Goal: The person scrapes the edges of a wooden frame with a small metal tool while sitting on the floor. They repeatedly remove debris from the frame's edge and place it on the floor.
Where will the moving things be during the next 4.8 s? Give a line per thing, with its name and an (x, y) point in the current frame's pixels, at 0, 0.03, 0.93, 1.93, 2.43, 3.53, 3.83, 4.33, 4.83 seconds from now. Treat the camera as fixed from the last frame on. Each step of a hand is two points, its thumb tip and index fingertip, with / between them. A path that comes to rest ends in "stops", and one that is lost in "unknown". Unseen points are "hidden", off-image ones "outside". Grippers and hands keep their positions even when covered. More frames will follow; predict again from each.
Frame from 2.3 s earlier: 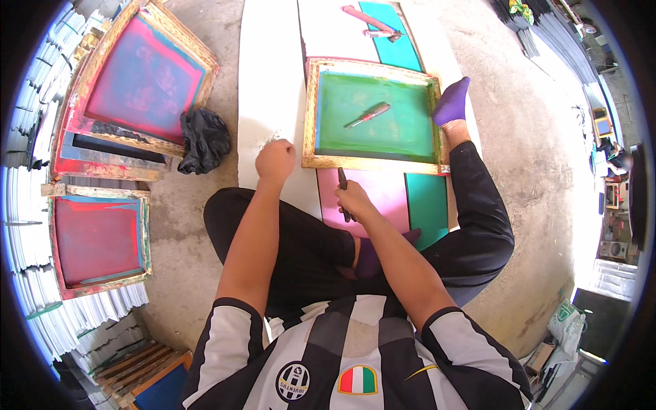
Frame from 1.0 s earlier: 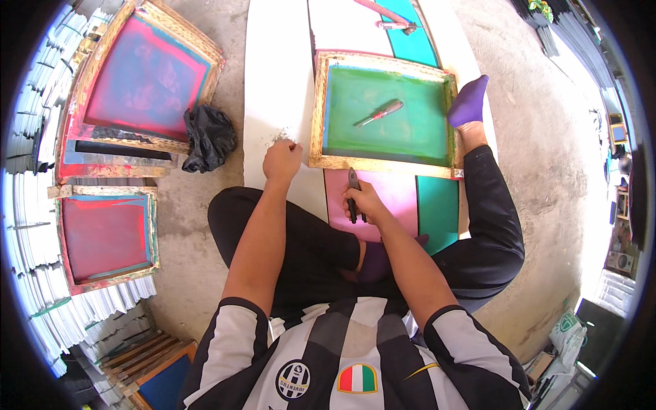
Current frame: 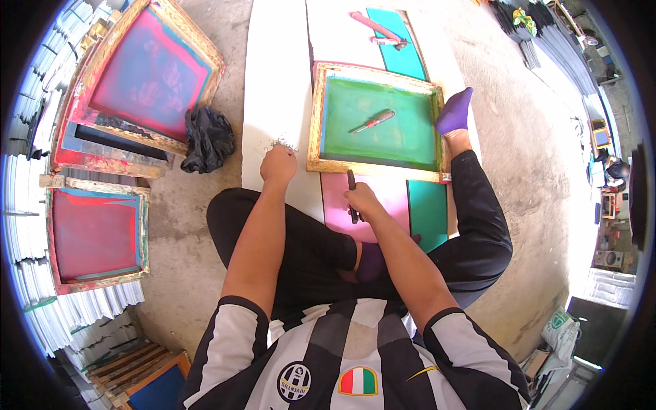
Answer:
dark metal pliers: (353, 188) (353, 187) (353, 183) (350, 187) (337, 191) (349, 187) stops
left hand: (292, 156)/(290, 155) (292, 156)/(289, 155) (288, 157)/(285, 157) (291, 152)/(282, 157) (326, 175)/(325, 170) (292, 158)/(289, 159) stops
right hand: (348, 194)/(349, 200) (349, 194)/(349, 200) (350, 190)/(352, 191) (350, 196)/(350, 195) (333, 200)/(332, 198) (343, 185)/(343, 193) (349, 190)/(347, 197) stops

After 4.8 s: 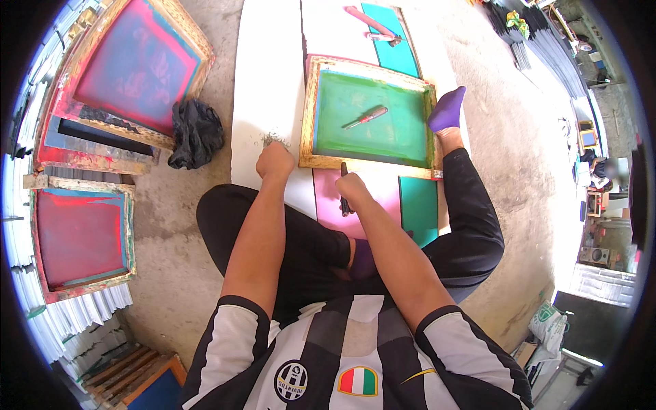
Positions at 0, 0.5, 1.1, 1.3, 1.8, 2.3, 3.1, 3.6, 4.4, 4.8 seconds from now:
dark metal pliers: (344, 180) (346, 179) (339, 185) (331, 181) (340, 184) (348, 181) (350, 179) (344, 181) (340, 186) (351, 180)
left hand: (285, 153)/(282, 154) (286, 154)/(283, 154) (289, 149)/(281, 149) (314, 161)/(313, 158) (300, 154)/(298, 153) (299, 149)/(296, 148) (284, 149)/(281, 151) (280, 146)/(273, 148) (303, 159)/(304, 158) (281, 149)/(273, 151)

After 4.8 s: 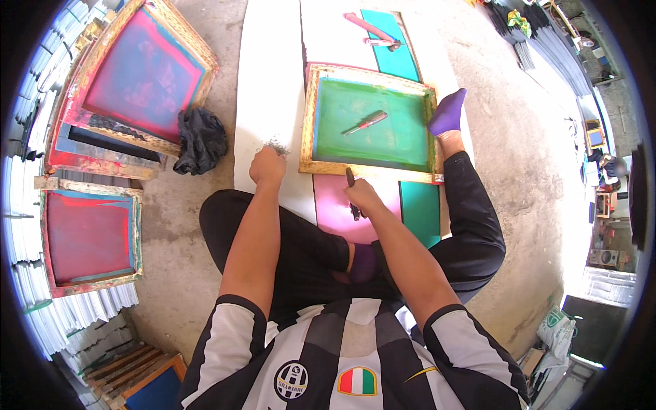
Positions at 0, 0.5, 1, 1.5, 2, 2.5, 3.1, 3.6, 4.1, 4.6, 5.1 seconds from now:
dark metal pliers: (352, 186) (351, 183) (351, 183) (349, 188) (352, 186) (353, 181) (352, 183) (347, 182) (351, 184) (336, 191) (300, 179)
left hand: (282, 156)/(275, 158) (292, 153)/(284, 157) (300, 152)/(291, 157) (302, 152)/(295, 158) (306, 152)/(298, 156) (313, 149)/(303, 155) (313, 149)/(304, 156) (309, 152)/(298, 159) (313, 158)/(306, 160) (325, 176)/(327, 172) (281, 159)/(279, 157)
right hand: (347, 190)/(351, 198) (349, 189)/(348, 194) (348, 190)/(350, 192) (342, 193)/(344, 200) (351, 192)/(353, 198) (352, 187)/(354, 193) (351, 193)/(354, 188) (347, 191)/(350, 186) (346, 193)/(348, 188) (333, 200)/(334, 198) (294, 185)/(298, 187)

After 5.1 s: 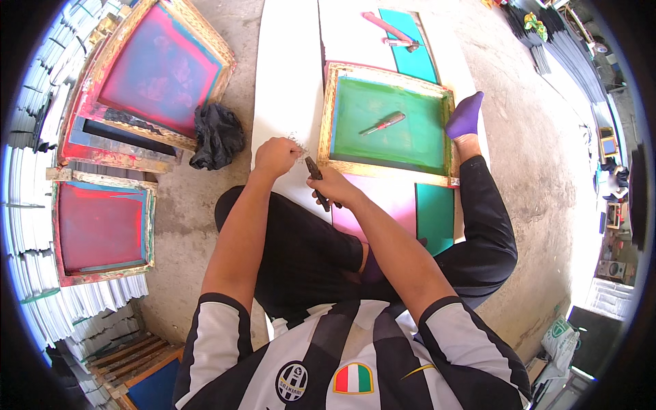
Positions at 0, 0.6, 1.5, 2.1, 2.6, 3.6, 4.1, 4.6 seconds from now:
dark metal pliers: (317, 177) (374, 185) (369, 182) (351, 188) (369, 187) (367, 185) (368, 191) (373, 185)
left hand: (298, 157)/(295, 155) (299, 161)/(287, 157) (315, 169)/(311, 167) (329, 172)/(327, 166) (330, 170)/(326, 167) stops
right hand: (311, 183)/(314, 186) (371, 191)/(377, 197) (369, 190)/(371, 188) (352, 195)/(354, 194) (365, 192)/(369, 198) (363, 192)/(367, 190) (361, 195)/(363, 201) (368, 192)/(372, 196)

